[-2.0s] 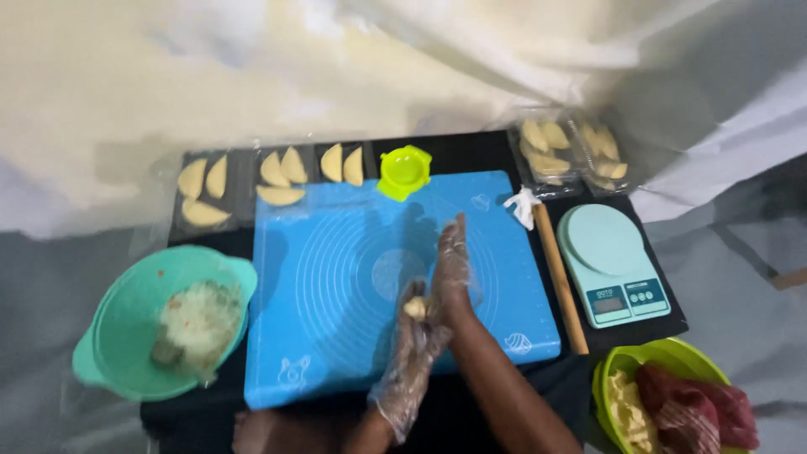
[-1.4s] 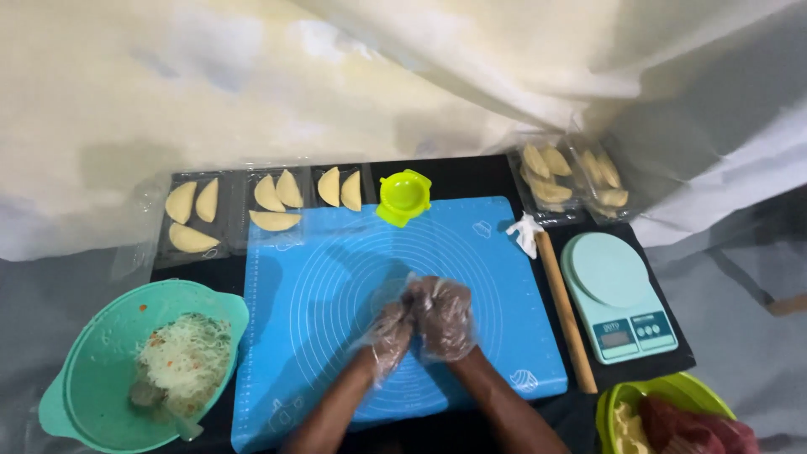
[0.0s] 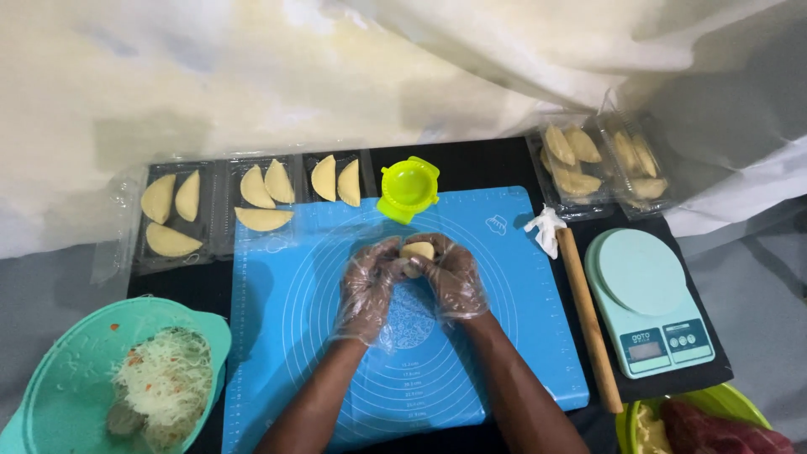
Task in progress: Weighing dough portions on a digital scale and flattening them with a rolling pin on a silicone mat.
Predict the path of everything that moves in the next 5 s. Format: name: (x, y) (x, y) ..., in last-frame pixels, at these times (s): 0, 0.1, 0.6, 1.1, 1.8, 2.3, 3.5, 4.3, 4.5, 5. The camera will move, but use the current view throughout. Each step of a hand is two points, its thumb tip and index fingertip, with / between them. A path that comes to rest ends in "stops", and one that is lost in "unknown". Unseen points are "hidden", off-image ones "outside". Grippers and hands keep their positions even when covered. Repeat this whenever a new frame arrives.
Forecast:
small pale yellow dough portion: (417, 252) (417, 255) (413, 259) (399, 261) (412, 269) (399, 266) (401, 257) (412, 266) (405, 271) (393, 270)
left hand: (409, 258)/(398, 237) (421, 262)/(407, 238) (403, 256)/(397, 233) (405, 262)/(397, 252) (408, 258)/(403, 256) (407, 252)/(402, 253) (401, 254)/(395, 248) (425, 259)/(413, 249) (409, 253)/(401, 253) (376, 249)/(386, 252)
right hand: (402, 249)/(403, 233) (398, 244)/(399, 231) (397, 263)/(408, 228) (390, 261)/(397, 250) (417, 248)/(410, 247) (400, 258)/(405, 259) (400, 258)/(406, 250) (408, 252)/(411, 250) (402, 257)/(404, 250) (387, 258)/(388, 258)

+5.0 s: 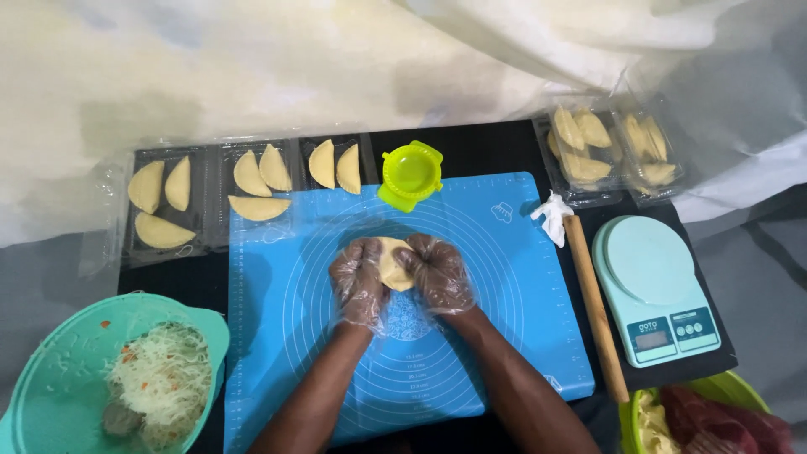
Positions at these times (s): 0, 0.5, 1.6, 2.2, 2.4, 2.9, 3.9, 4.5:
small pale yellow dough portion: (395, 262) (413, 260) (414, 265) (411, 269) (404, 269) (404, 251) (407, 260) (402, 269)
left hand: (377, 241)/(387, 243) (418, 255)/(414, 244) (421, 246)/(416, 241) (415, 250)/(405, 231) (390, 242)/(393, 241) (380, 241)/(388, 227) (394, 248)/(396, 243) (398, 245)/(400, 247)
right hand: (389, 250)/(390, 250) (416, 230)/(414, 236) (414, 241)/(407, 247) (412, 250)/(408, 255) (389, 262)/(393, 251) (412, 238)/(407, 236) (422, 240)/(415, 249) (403, 248)/(406, 249)

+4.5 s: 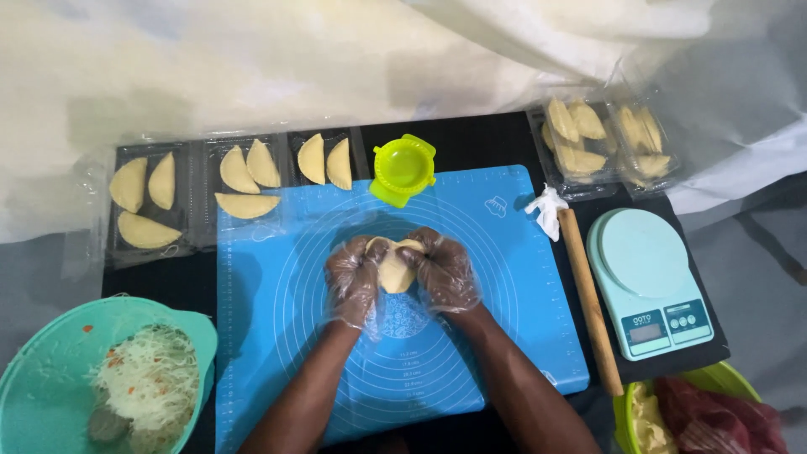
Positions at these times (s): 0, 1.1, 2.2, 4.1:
small pale yellow dough portion: (395, 265) (394, 266) (391, 240) hidden
left hand: (390, 240)/(392, 242) (377, 235)/(380, 235) (398, 237)/(393, 219) (413, 255)/(424, 255)
right hand: (395, 243)/(398, 244) (400, 239)/(399, 244) (403, 238)/(402, 227) (435, 247)/(437, 257)

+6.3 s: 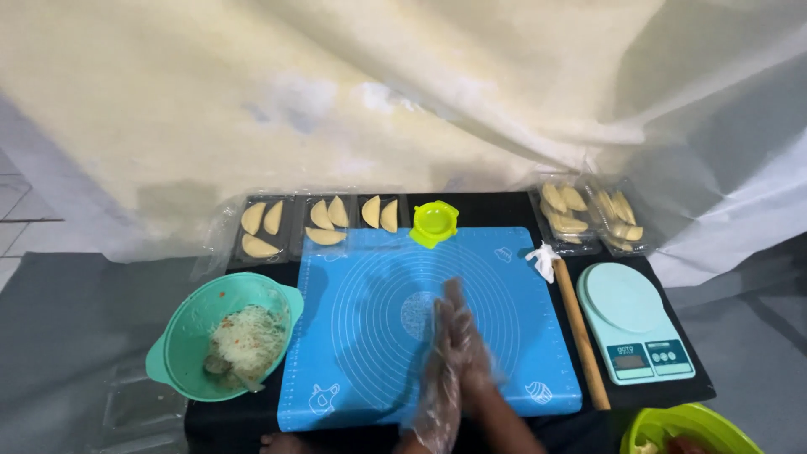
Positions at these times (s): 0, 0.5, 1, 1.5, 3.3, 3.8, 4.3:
left hand: (384, 409)/(420, 316) (460, 360)/(476, 339) (453, 360)/(452, 345) (458, 377)/(463, 380) (381, 334)/(404, 320) (426, 329)/(452, 315) (446, 352)/(460, 329)
right hand: (436, 321)/(466, 280) (442, 351)/(429, 294) (499, 311)/(477, 288) (466, 356)/(471, 348) (446, 322)/(462, 291) (459, 308)/(451, 307) (474, 300)/(487, 273)

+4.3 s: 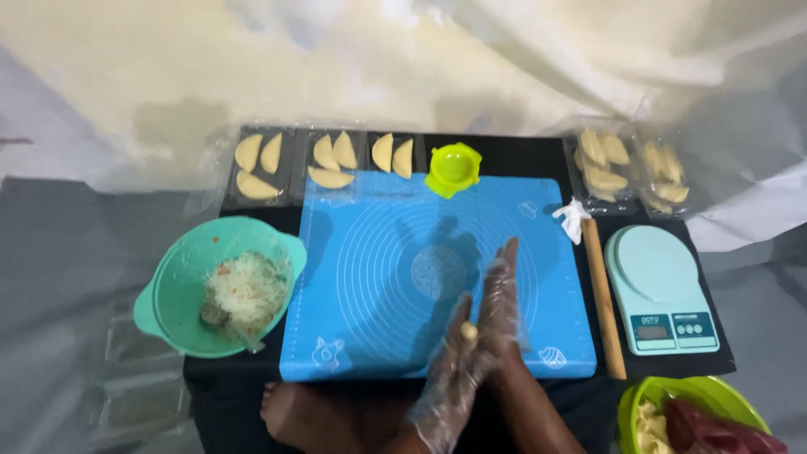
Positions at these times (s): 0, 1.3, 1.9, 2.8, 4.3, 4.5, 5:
small pale yellow dough portion: (468, 332) (455, 370) (448, 341) (445, 340) (457, 322) stops
left hand: (459, 316)/(475, 292) (447, 345)/(455, 371) (460, 360)/(448, 327) (440, 346)/(432, 317) (458, 328)/(456, 305) (452, 319)/(454, 312) (453, 319)/(442, 298)
right hand: (499, 269)/(512, 236) (446, 385)/(449, 335) (461, 330)/(440, 341) (449, 341)/(440, 323) (468, 321)/(459, 308) stops

